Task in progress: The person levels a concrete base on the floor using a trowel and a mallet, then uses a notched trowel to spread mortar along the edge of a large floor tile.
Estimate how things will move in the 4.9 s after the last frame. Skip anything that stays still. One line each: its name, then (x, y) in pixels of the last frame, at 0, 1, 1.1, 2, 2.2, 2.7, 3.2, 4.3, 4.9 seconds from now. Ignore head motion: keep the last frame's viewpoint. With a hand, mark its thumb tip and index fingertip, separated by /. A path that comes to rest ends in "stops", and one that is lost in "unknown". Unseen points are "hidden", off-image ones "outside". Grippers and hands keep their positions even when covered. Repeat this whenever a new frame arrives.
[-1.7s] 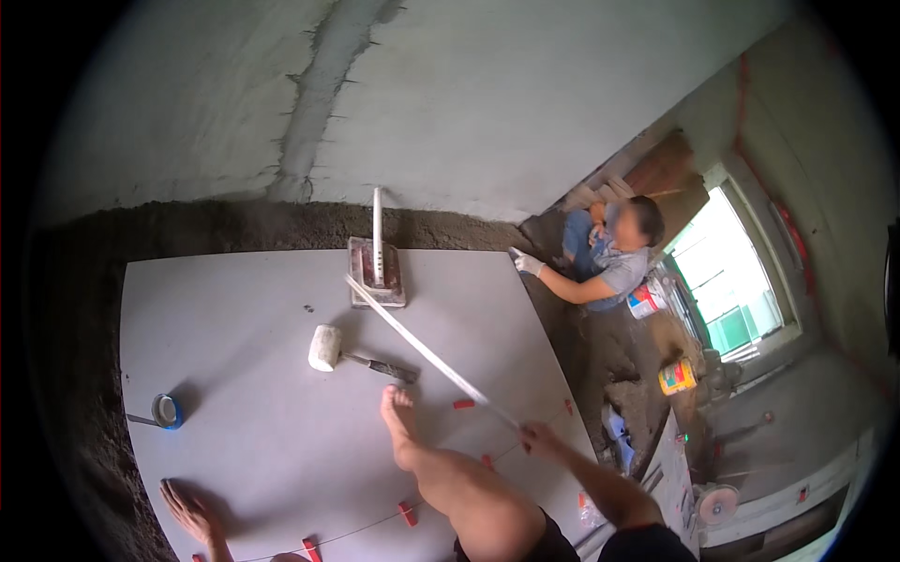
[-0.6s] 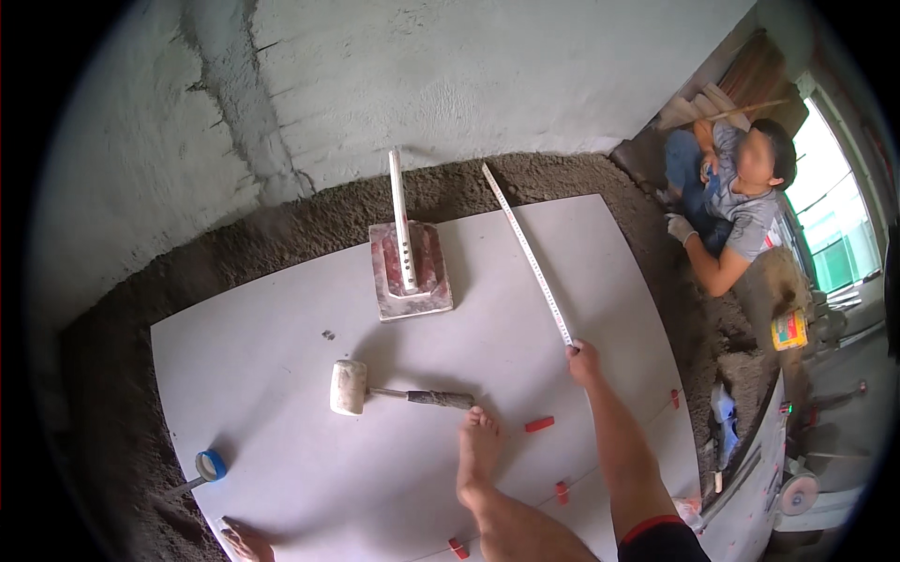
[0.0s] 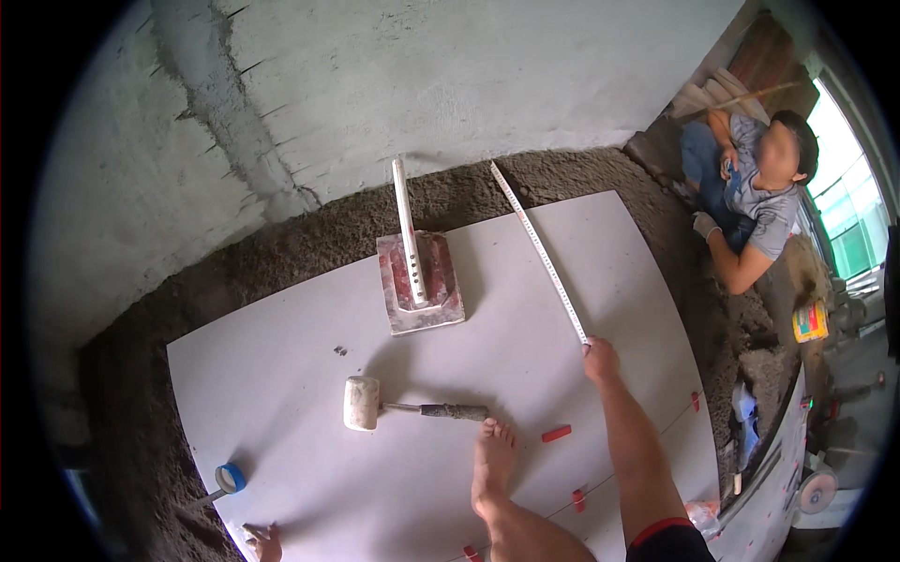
white tape measure: (548, 267) (554, 262) (554, 259) (550, 260) (543, 270) (526, 258) (622, 264) (617, 221) (404, 327)
left hand: (274, 521)/(245, 522) (280, 524)/(244, 524) (280, 525)/(243, 525) (295, 507)/(282, 519) (277, 484)/(266, 493) (353, 261)/(357, 255) (500, 295)/(481, 257) (505, 285)/(476, 251) (374, 308)/(373, 321)
right hand: (586, 345)/(589, 340) (589, 342)/(592, 335) (591, 343)/(594, 336) (591, 362)/(590, 356) (591, 368)/(597, 366) (575, 347)/(583, 356) (638, 335)/(641, 340) (647, 292)/(650, 300) (544, 418)/(538, 420)

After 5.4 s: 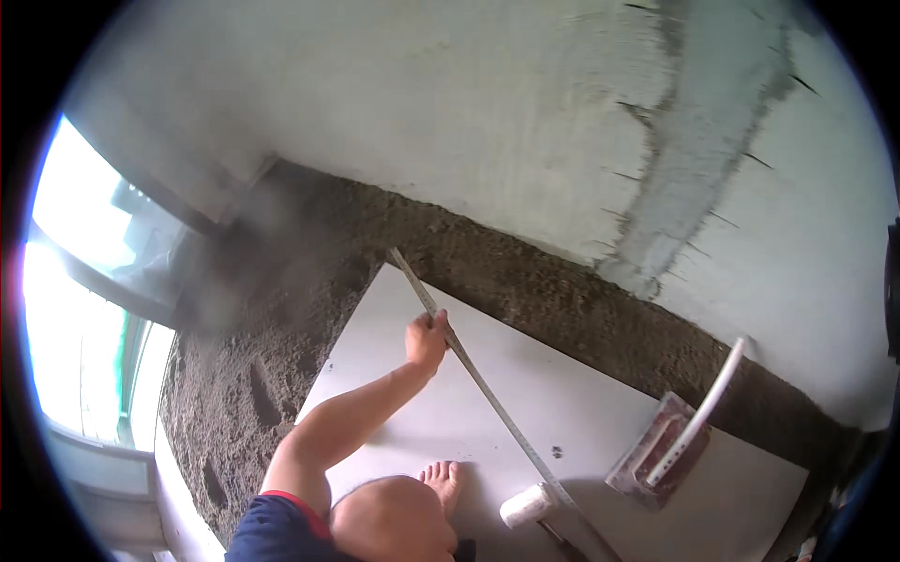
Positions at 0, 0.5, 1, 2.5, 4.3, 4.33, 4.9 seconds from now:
white tape measure: (495, 405) (450, 399) (447, 401) (446, 402) (737, 514) (748, 523) outside
left hand: (447, 312)/(449, 331) (444, 293)/(438, 298) (446, 297)/(438, 295) (445, 304)/(441, 301) (483, 488)/(483, 490) (481, 486)/(482, 490) (560, 442)/(565, 436)
right hand: outside (610, 546)/(611, 558) (599, 539)/(601, 551) (596, 540)/(596, 552) outside outside outside

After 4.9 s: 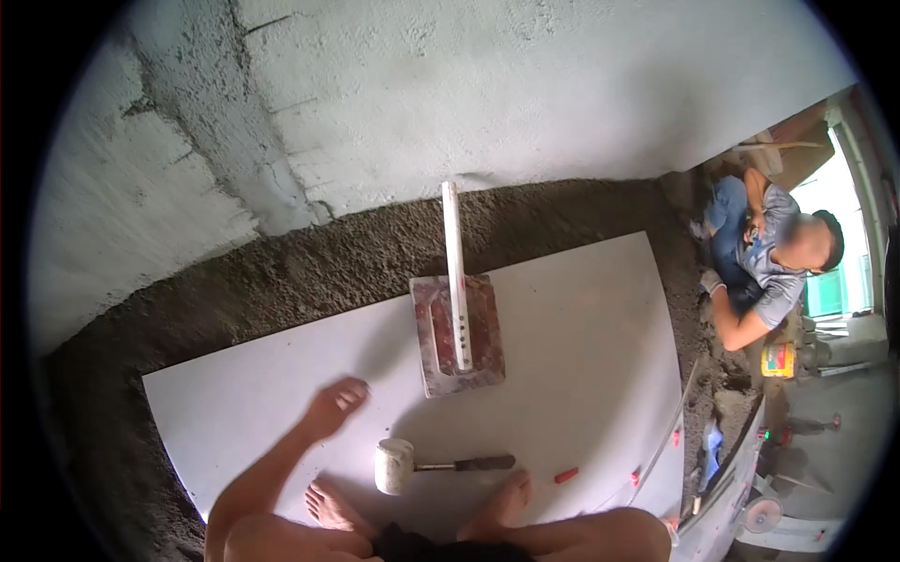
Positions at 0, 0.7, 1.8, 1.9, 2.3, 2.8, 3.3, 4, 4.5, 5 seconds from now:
white tape measure: (668, 443) hidden (647, 464) stops
white-headed rubber mallet: (429, 466) (424, 467) (468, 409) (484, 417) (593, 440) (565, 443) (550, 418) (551, 402) (542, 390) (596, 395)
red plastering float with long white handle: (457, 333) (486, 335) (641, 433) stops
left hand: (360, 399)/(361, 390) (389, 480)/(380, 434) (446, 422)/(431, 383) (455, 427)/(443, 393) (447, 518)/(465, 507) (464, 374)/(474, 334) (442, 398)/(453, 349) (414, 391)/(446, 345) (486, 382)/(513, 362) (544, 409)/(570, 399)
right hand: (621, 507)/(622, 511) (498, 349)/(503, 310) (484, 430)/(484, 410) (494, 424)/(495, 413) (594, 458)/(601, 458) (575, 463)/(580, 456) (566, 418)/(566, 409) (512, 429)/(544, 405) (530, 426)/(530, 421) (570, 449)/(593, 435)

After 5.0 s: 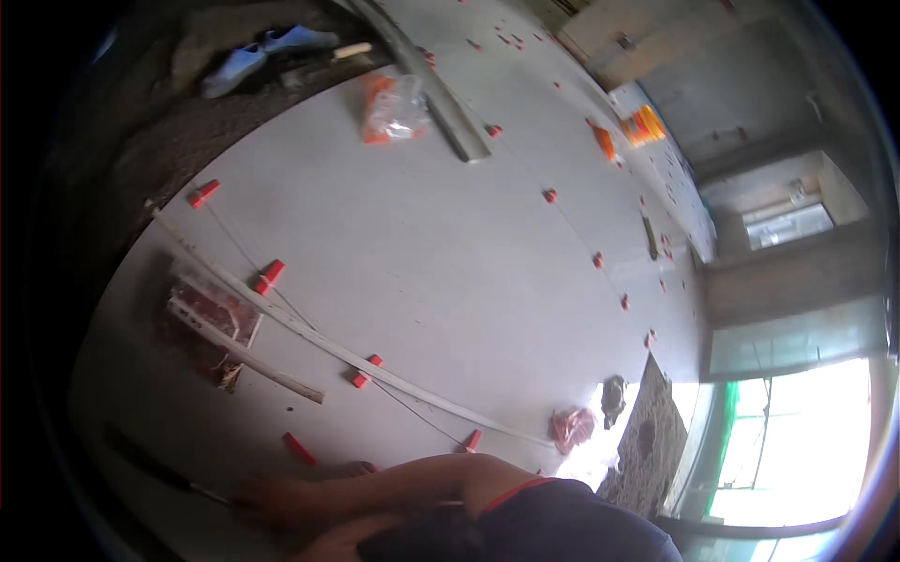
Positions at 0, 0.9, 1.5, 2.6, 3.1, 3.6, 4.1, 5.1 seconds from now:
white-headed rubber mallet: (208, 493) (593, 389) (452, 362) (465, 348) (361, 400) (253, 446) (200, 465) (237, 451)
dirty grey-white rag: (613, 400) (613, 400) (613, 400) (464, 282) (338, 494) hidden hidden hidden
left hand: (257, 500)/(228, 483) (159, 483)/(135, 475) (212, 459)/(188, 435) (284, 463)/(270, 449) outside/(256, 561) outside outside outside
right hand: (278, 532)/(246, 511) (579, 390)/(590, 384) (451, 419)/(451, 381) (469, 289)/(479, 279) (362, 251)/(364, 236) outside unknown

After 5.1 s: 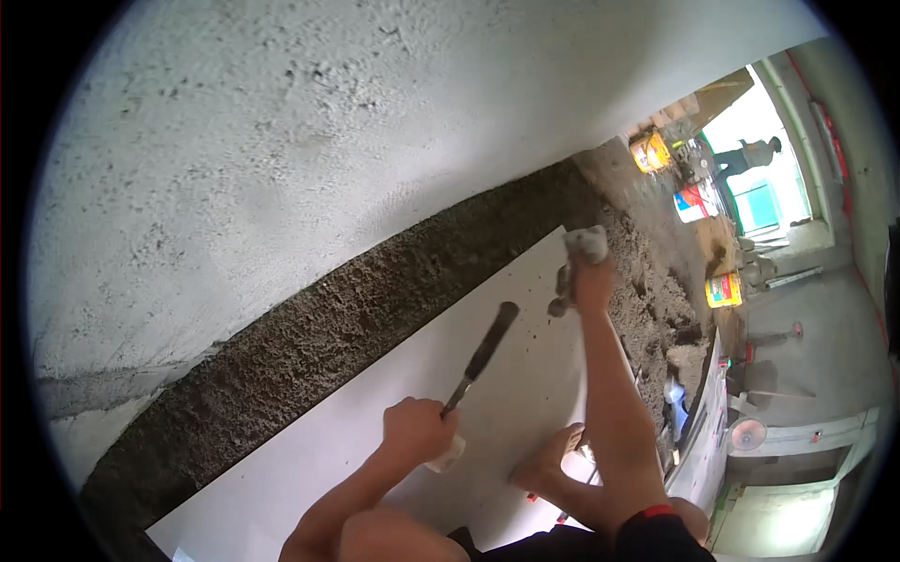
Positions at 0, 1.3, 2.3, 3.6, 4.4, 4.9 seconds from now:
white-headed rubber mallet: (458, 393) (357, 422) (346, 436) (391, 410) (396, 442) (472, 386)
dirty grey-white rag: (581, 256) (488, 336) (442, 460) (530, 410) (455, 360) (592, 313)
left hand: (460, 414)/(441, 428) (363, 437)/(368, 446) (363, 445)/(367, 461) (401, 432)/(388, 453) (417, 462)/(407, 483) (467, 401)/(446, 412)
right hand: (572, 251)/(582, 253) (469, 351)/(489, 322) (444, 463)/(427, 451) (524, 425)/(514, 412) (466, 366)/(454, 357) (589, 324)/(597, 306)

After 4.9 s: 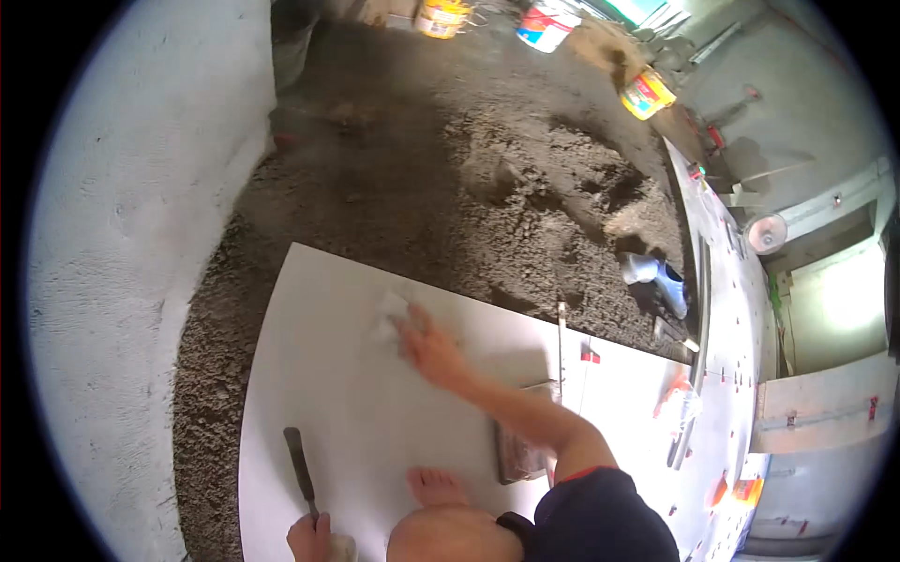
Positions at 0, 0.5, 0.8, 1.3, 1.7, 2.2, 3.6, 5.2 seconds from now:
white-headed rubber mallet: (312, 506) (333, 464) (365, 385) stops
dirty grey-white rag: (399, 323) (431, 357) stops
small trowel with wooden handle: (675, 334) (675, 334) (675, 334) (671, 342) (668, 349) (661, 339) (518, 239) (501, 188)
left hand: (323, 516)/(321, 527) (343, 471)/(321, 478) (391, 408)/(363, 391) (467, 348)/(452, 306) (474, 346)/(456, 310) (475, 347)/(459, 308) (496, 332)/(473, 300) (290, 495)/(260, 481)
right hand: (408, 338)/(400, 308) (609, 336)/(621, 329) (660, 358)/(676, 353) (675, 352)/(687, 340) (679, 351)/(682, 343) (672, 337)/(673, 335) (520, 253)/(520, 251) (492, 190)/(504, 200)

